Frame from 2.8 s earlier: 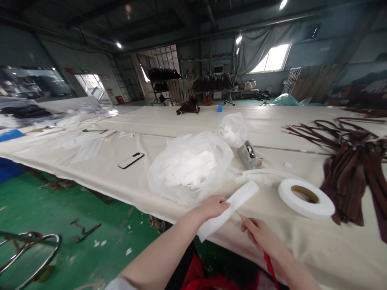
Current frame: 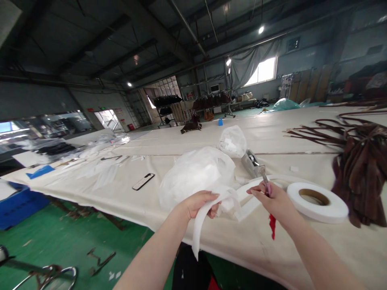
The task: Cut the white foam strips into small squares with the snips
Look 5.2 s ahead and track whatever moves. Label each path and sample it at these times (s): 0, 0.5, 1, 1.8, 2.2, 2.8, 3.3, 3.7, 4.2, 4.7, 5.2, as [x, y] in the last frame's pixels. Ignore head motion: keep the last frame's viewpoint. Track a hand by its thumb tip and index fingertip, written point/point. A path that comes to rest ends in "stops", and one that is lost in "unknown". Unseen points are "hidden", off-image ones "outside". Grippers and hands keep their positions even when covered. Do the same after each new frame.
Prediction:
snips with red ribbon: [267, 184] [226, 185] [205, 191] [204, 223] [201, 222] [195, 211] [194, 206] [190, 203] [189, 201] [190, 199] [225, 203]
bunch of white foam strips: [209, 206] [202, 210] [190, 209] [185, 226] [184, 225] [179, 220] [172, 222] [171, 220] [167, 216] [165, 219] [201, 235]
left hand: [221, 197]/[219, 205] [213, 202]/[212, 206] [192, 208]/[194, 217] [188, 215]/[192, 223] [188, 216]/[193, 223] [185, 209]/[188, 215] [183, 204]/[185, 208] [183, 202]/[184, 206] [182, 199]/[183, 203] [179, 200]/[177, 207] [211, 212]/[209, 221]
right hand: [252, 193]/[265, 195] [212, 191]/[225, 197] [197, 191]/[204, 199] [197, 214]/[205, 229] [192, 212]/[200, 228] [189, 204]/[197, 217] [188, 198]/[192, 210] [185, 197]/[191, 208] [184, 194]/[188, 205] [189, 192]/[188, 203] [214, 212]/[225, 213]

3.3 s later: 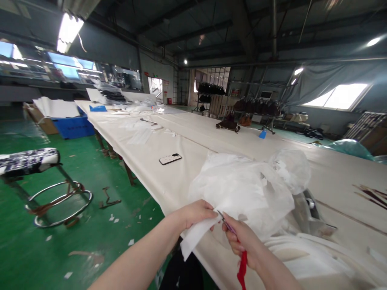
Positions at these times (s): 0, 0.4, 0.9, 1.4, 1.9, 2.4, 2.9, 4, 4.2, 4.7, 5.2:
snips with red ribbon: [228, 226] [225, 220] [224, 216] [225, 213] [284, 258] outside outside outside outside outside outside
bunch of white foam strips: [200, 230] [199, 227] [197, 221] [193, 223] [238, 279] outside outside outside outside outside outside
left hand: [220, 218]/[219, 222] [219, 215]/[217, 219] [221, 213]/[218, 215] [217, 210]/[209, 215] [264, 261]/[250, 265] outside outside outside outside outside outside
right hand: [224, 211]/[224, 229] [221, 208]/[224, 226] [221, 203]/[222, 220] [224, 203]/[222, 218] [263, 259]/[278, 271] outside outside outside outside outside outside

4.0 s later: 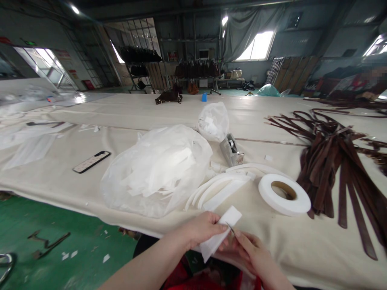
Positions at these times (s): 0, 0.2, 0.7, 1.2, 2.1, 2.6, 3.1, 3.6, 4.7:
snips with red ribbon: [235, 235] [235, 234] [237, 227] [235, 224] [256, 215] [243, 230] [242, 231] [241, 227] [245, 220]
bunch of white foam strips: [220, 232] [222, 230] [227, 226] [220, 226] [230, 226] [228, 214] [232, 219] [231, 218] [224, 222]
left hand: [233, 228]/[228, 236] [236, 230]/[230, 237] [238, 229]/[235, 234] [237, 227]/[233, 231] [235, 226]/[229, 227] [233, 214]/[228, 216] [238, 220]/[232, 222] [238, 219]/[232, 220] [231, 222]/[228, 223]
right hand: [235, 228]/[235, 248] [236, 226]/[238, 246] [237, 221]/[239, 239] [233, 215]/[239, 233] [246, 213]/[254, 227] [241, 223]/[245, 246] [242, 224]/[244, 244] [240, 222]/[243, 239] [239, 215]/[248, 233]

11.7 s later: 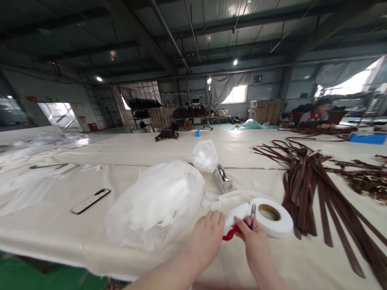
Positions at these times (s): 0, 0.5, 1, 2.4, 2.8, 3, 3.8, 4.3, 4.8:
snips with red ribbon: [253, 216] [226, 209] [203, 202] [165, 255] [163, 252] [164, 250] [157, 248] [149, 243] [147, 241]
bunch of white foam strips: [235, 217] [190, 281] [171, 250] [140, 264] [139, 263] [140, 261] [133, 263] [121, 268] [106, 284]
left hand: [219, 232]/[223, 219] [203, 259]/[211, 269] [164, 259]/[173, 262] [148, 248]/[152, 255] [146, 253]/[154, 256] [144, 254]/[153, 258] [145, 247]/[149, 255] [139, 245]/[146, 249] [128, 253]/[133, 259]

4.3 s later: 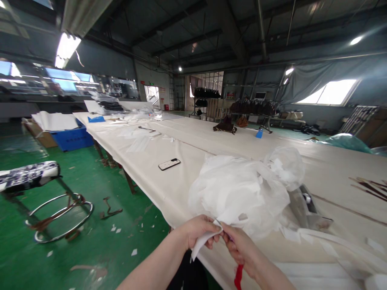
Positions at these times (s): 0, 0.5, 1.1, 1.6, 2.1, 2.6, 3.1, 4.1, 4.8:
snips with red ribbon: [224, 230] [222, 228] [268, 255] outside outside outside outside outside outside
bunch of white foam strips: [204, 238] [194, 244] [238, 284] [279, 270] [295, 280] outside outside outside outside
left hand: [223, 231]/[223, 236] [214, 231]/[211, 237] [256, 279]/[251, 283] [286, 266]/[275, 272] [303, 280]/[290, 283] outside outside outside outside
right hand: [221, 221]/[226, 239] [218, 217]/[222, 232] [256, 263]/[270, 270] outside outside outside outside outside outside

